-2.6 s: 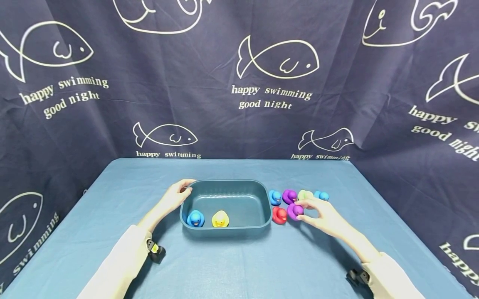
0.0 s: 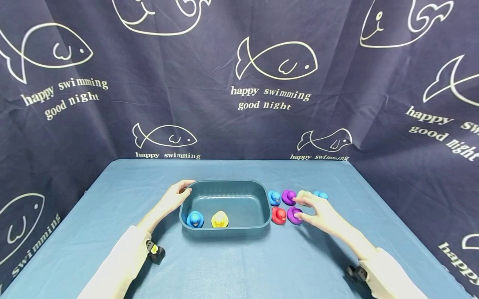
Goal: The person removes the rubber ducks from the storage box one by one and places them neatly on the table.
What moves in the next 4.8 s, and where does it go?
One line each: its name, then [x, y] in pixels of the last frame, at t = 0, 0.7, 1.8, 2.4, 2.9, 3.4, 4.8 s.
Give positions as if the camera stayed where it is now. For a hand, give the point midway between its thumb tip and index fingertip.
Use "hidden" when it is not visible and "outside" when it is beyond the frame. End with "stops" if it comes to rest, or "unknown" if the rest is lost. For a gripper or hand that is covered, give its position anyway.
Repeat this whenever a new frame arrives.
right hand: [300, 209] [279, 208] [232, 212] [224, 216] stops

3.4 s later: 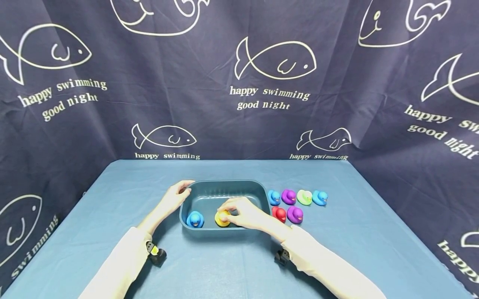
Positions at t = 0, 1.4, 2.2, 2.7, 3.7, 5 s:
yellow rubber duck: [222, 218] [222, 216] [233, 209] [245, 208] [262, 209] [283, 206]
right hand: [223, 217] [224, 217] [236, 209] [249, 209] [268, 210] [291, 208]

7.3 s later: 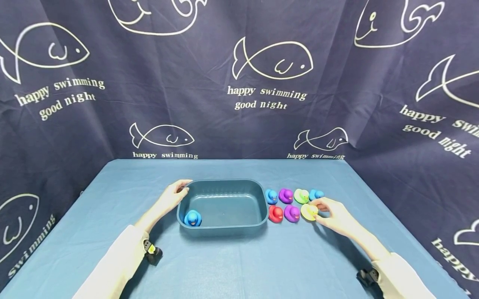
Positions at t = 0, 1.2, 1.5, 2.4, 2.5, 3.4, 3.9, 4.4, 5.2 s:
right hand: [317, 213] [316, 209] [311, 204] [295, 204] [294, 204] [283, 204] [271, 205] [246, 211] [217, 210]

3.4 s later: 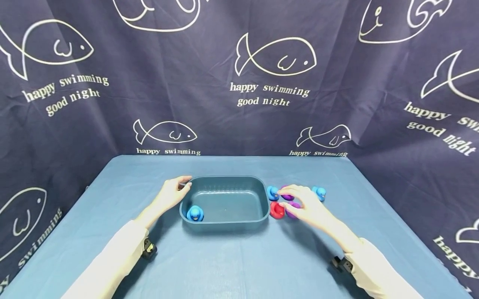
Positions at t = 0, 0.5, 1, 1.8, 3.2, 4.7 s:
right hand: [284, 201] [273, 202] [248, 207] [219, 206] [196, 211] [200, 213]

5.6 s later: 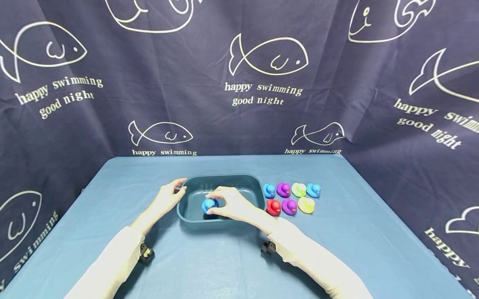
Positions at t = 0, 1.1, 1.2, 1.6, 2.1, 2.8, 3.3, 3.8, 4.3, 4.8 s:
blue rubber duck: [210, 206] [227, 202] [230, 202] [235, 200] [244, 201] [258, 197] [265, 197] [273, 195] [280, 197] [287, 197]
right hand: [210, 206] [230, 203] [231, 202] [238, 201] [248, 201] [263, 198] [271, 196] [279, 196] [287, 199] [294, 198]

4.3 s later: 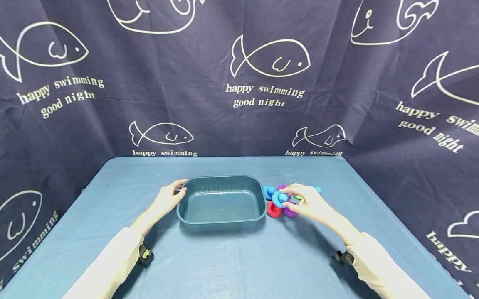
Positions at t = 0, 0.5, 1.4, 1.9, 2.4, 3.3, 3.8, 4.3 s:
blue rubber duck: [281, 199] [288, 199] [300, 200] [309, 198] [315, 199] [324, 204] [323, 207] [323, 208]
right hand: [288, 201] [294, 200] [307, 200] [316, 198] [323, 198] [332, 203] [331, 207] [331, 208]

